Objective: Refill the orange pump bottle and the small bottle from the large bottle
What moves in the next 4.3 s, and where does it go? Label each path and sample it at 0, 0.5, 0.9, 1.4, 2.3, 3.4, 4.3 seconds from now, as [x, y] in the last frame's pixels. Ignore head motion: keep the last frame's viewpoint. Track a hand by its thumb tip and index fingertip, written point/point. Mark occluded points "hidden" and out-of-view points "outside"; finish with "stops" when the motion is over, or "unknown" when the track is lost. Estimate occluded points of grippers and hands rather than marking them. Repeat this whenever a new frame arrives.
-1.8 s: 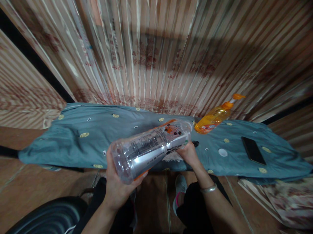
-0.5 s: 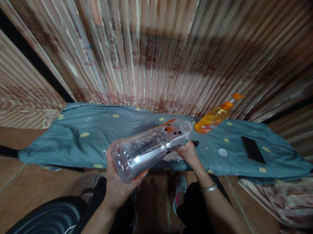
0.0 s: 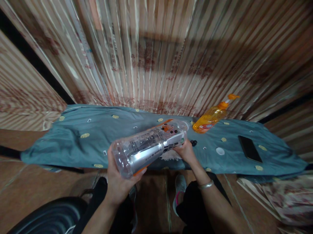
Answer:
large clear bottle with silver and orange label: [148, 146] [150, 145] [154, 144] [151, 144] [141, 136] [142, 146] [142, 149]
small clear bottle: [183, 135] [179, 136] stops
left hand: [145, 165]/[123, 142] [147, 164]/[124, 141] [149, 166]/[125, 140] [142, 164]/[131, 145] [135, 154]/[126, 142] [136, 163]/[123, 146] [141, 167]/[117, 147]
right hand: [170, 144]/[173, 138] [169, 142]/[173, 133] [168, 141]/[172, 132] [169, 142]/[173, 133] [168, 142]/[174, 131] stops

